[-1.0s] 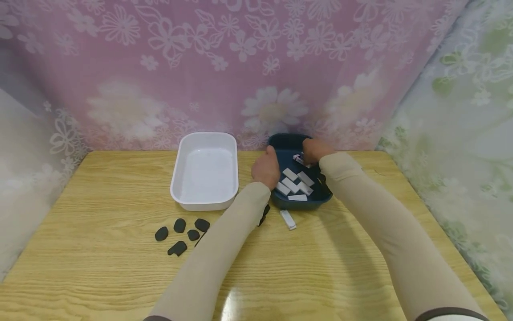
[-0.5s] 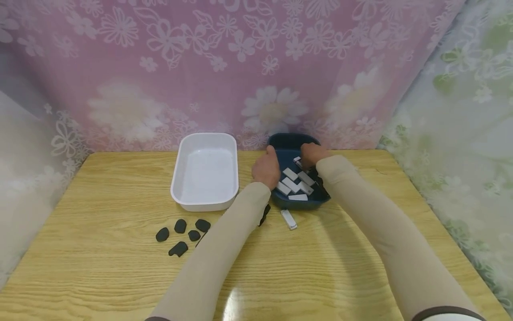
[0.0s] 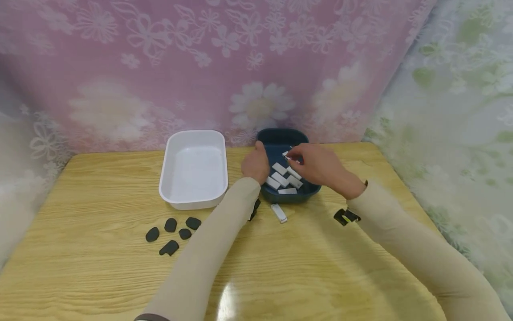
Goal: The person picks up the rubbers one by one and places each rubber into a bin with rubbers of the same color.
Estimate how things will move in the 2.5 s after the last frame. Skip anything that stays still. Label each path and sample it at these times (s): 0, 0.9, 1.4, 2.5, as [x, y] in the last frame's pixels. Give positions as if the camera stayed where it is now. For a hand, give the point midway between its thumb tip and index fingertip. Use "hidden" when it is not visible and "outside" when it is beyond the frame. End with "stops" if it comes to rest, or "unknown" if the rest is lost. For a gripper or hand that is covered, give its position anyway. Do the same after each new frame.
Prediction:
white rectangular eraser: [279, 212] [277, 210] [285, 217] [275, 131]
right hand: [293, 162] [287, 214] [292, 219] [283, 136]

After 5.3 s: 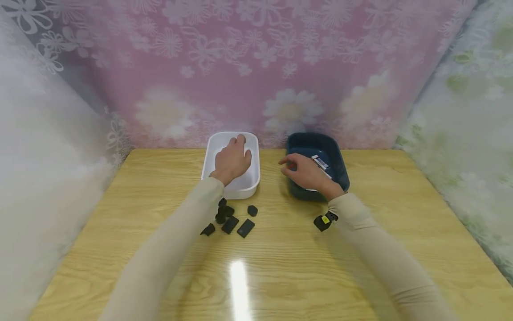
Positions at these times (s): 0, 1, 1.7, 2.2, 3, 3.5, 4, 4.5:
small round black eraser: [252, 210] [252, 210] [252, 210] [251, 211] [246, 182] [230, 149] [224, 156] [229, 167]
left hand: [253, 146] [210, 156] [213, 159] stops
right hand: [286, 167] [264, 172] [263, 185] [254, 214] [249, 183] [231, 150] [228, 158] [234, 168]

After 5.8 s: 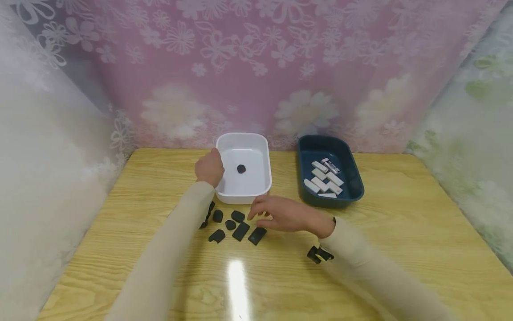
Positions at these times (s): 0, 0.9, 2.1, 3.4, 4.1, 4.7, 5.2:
black rectangular eraser: [257, 235] [256, 236] [238, 172] [241, 177] stops
black rectangular eraser: [240, 231] [240, 231] [240, 231] [240, 231] [240, 232] [243, 226] [245, 161]
right hand: [258, 222] [261, 236] [244, 173] [245, 209] [244, 232] [246, 227] [248, 164]

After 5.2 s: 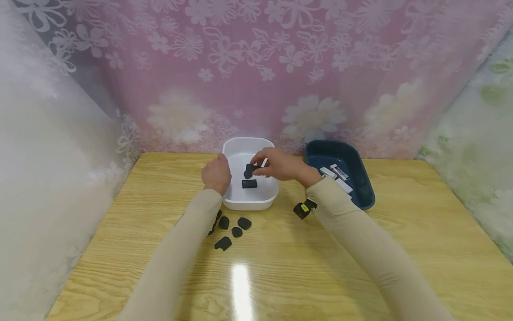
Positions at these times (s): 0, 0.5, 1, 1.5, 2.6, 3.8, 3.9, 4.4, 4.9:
black oblong eraser: [244, 223] [244, 223] [244, 223] [244, 223] [244, 223] [246, 162] [240, 155] [238, 168] [235, 175]
right hand: [257, 171] [255, 163] [260, 168] [261, 166] [246, 226] [248, 165] [244, 158] [240, 168] [240, 176]

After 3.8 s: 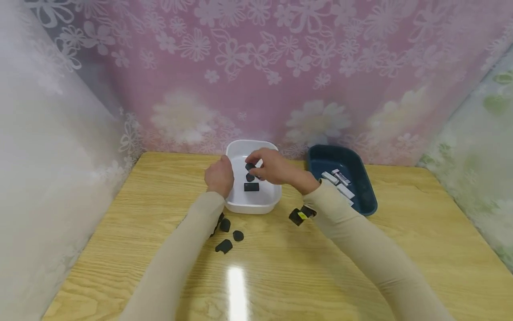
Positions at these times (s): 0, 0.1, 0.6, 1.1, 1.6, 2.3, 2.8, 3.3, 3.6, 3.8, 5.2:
black oblong eraser: [250, 166] [245, 158] [241, 171] [238, 178] stops
black oval eraser: hidden hidden hidden hidden hidden hidden hidden [210, 230] [210, 230] [210, 229] [233, 176]
left hand: [232, 168] [233, 168] [232, 168] [232, 167] [232, 168] [232, 169] [232, 167] [218, 189] [212, 215] [214, 228] [244, 180]
right hand: [252, 169] [248, 161] [243, 171] [242, 179] [247, 170] [281, 157] [282, 161] stops

